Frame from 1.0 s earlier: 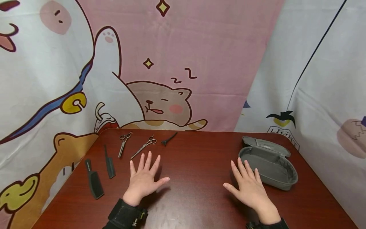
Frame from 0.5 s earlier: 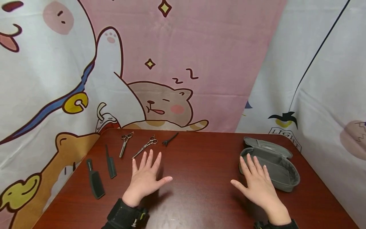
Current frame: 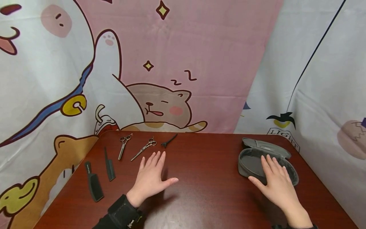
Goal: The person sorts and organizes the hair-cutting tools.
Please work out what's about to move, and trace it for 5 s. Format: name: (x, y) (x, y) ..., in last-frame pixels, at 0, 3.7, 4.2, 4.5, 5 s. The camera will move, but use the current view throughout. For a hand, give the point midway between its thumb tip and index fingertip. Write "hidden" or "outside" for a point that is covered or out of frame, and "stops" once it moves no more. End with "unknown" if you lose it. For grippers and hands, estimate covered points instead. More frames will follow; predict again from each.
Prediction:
gray zippered case: (268, 161) (256, 161) (240, 157) (231, 156) (216, 157)
left hand: (172, 166) (220, 158) (216, 153) (208, 153) (192, 154)
right hand: (258, 167) (287, 170) (271, 163) (262, 162) (243, 163)

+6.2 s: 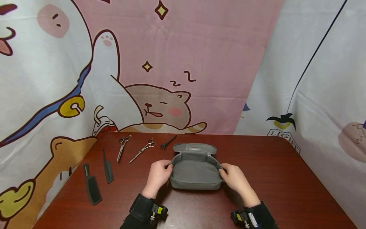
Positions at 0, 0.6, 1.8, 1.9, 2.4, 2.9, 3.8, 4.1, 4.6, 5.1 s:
left hand: (174, 165) (174, 167) (166, 156) (164, 154) (150, 146) (145, 146) (142, 155) (140, 156) stops

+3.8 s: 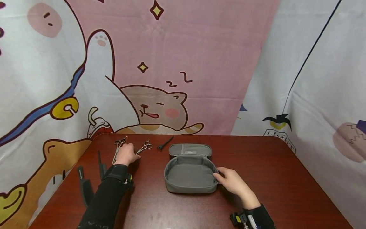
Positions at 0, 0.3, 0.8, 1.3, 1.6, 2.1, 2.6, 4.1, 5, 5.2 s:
silver cutting scissors: (140, 151) (140, 151) (140, 151) (140, 151) (140, 150) (140, 151) (142, 153) (161, 144) (184, 154) (188, 156)
left hand: (138, 157) (136, 157) (134, 157) (134, 158) (134, 159) (134, 158) (140, 162) (162, 156) (184, 168) (188, 170)
right hand: (216, 174) (216, 175) (216, 174) (216, 174) (217, 174) (217, 174) (216, 174) (218, 156) (202, 155) (200, 156)

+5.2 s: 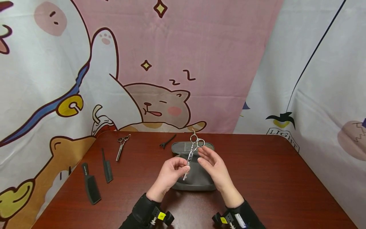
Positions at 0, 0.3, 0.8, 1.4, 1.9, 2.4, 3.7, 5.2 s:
silver cutting scissors: (192, 153) (196, 156) (197, 158) (197, 159) (199, 159) (203, 159) (197, 163) (195, 167)
left hand: (191, 168) (194, 171) (196, 173) (197, 173) (196, 171) (190, 162) (188, 155) (193, 166)
right hand: (203, 154) (200, 154) (198, 156) (198, 156) (200, 156) (202, 155) (199, 165) (196, 169)

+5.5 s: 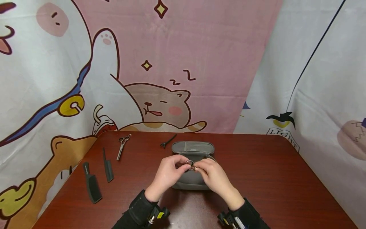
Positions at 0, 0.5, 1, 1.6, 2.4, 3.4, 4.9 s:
silver cutting scissors: (194, 167) (193, 168) (191, 168) (184, 169) (176, 170) (171, 170) (172, 170)
left hand: (192, 166) (191, 166) (187, 165) (177, 165) (166, 167) (159, 167) (160, 167)
right hand: (196, 170) (195, 170) (194, 167) (202, 160) (215, 151) (218, 142) (216, 146)

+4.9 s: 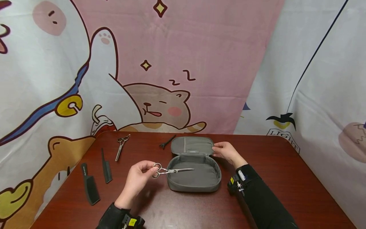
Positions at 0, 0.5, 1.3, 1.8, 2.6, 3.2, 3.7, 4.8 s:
silver cutting scissors: (171, 171) (170, 156) (165, 142) (164, 140) (167, 139) (171, 136) (174, 135) (180, 135)
left hand: (159, 169) (157, 155) (153, 142) (152, 140) (156, 137) (159, 134) (166, 135) (177, 135)

